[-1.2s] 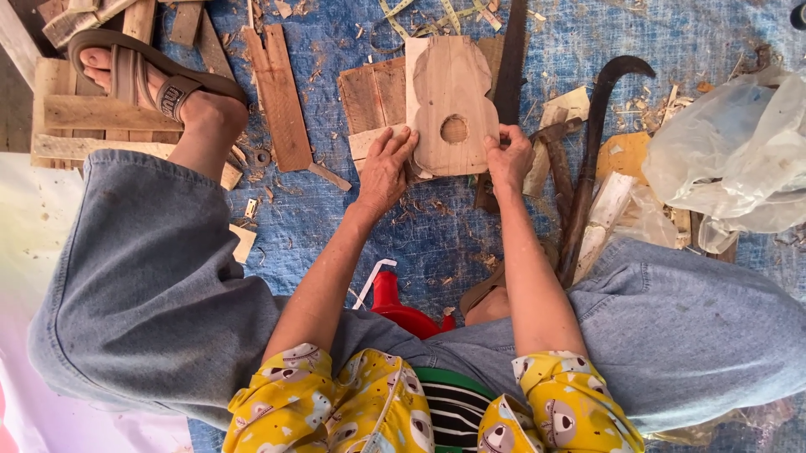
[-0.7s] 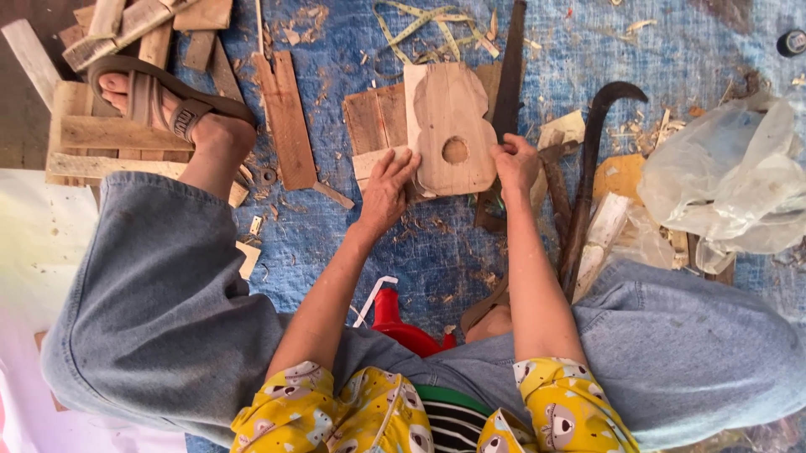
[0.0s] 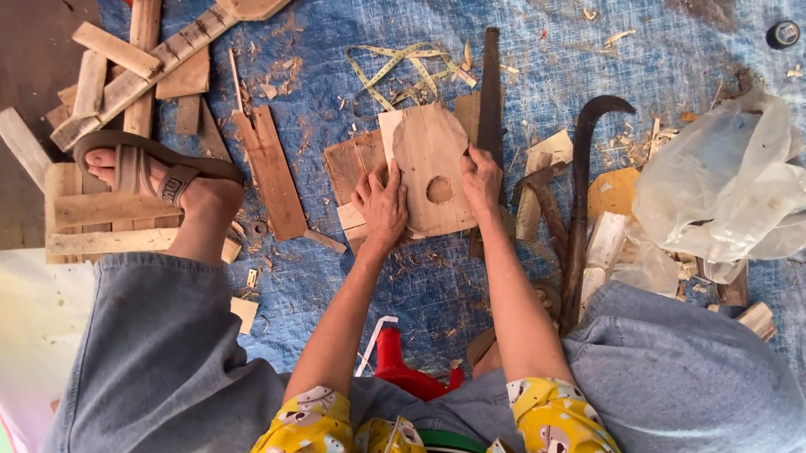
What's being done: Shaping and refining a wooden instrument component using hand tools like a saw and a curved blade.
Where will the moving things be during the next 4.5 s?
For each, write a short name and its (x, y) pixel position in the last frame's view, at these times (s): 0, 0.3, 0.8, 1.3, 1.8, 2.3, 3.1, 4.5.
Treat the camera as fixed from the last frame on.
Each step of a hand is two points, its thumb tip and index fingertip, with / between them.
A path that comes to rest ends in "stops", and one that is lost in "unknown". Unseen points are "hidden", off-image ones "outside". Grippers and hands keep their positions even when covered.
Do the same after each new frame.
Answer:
guitar-shaped wooden body with round hole: (431, 170) (431, 165) (430, 163) (427, 163) (426, 164) (426, 162) (442, 159) (448, 181)
left hand: (405, 186)/(398, 160) (397, 183)/(390, 157) (396, 180)/(393, 167) (419, 251)/(392, 189) (409, 214)/(391, 180) (410, 215)/(398, 181) (394, 192)/(381, 172) (300, 224)/(290, 224)
right hand: (462, 158)/(467, 143) (466, 155)/(468, 137) (463, 153)/(467, 133) (461, 152)/(464, 133) (460, 153)/(464, 133) (460, 152)/(464, 133) (469, 183)/(495, 171) (490, 210)/(495, 214)

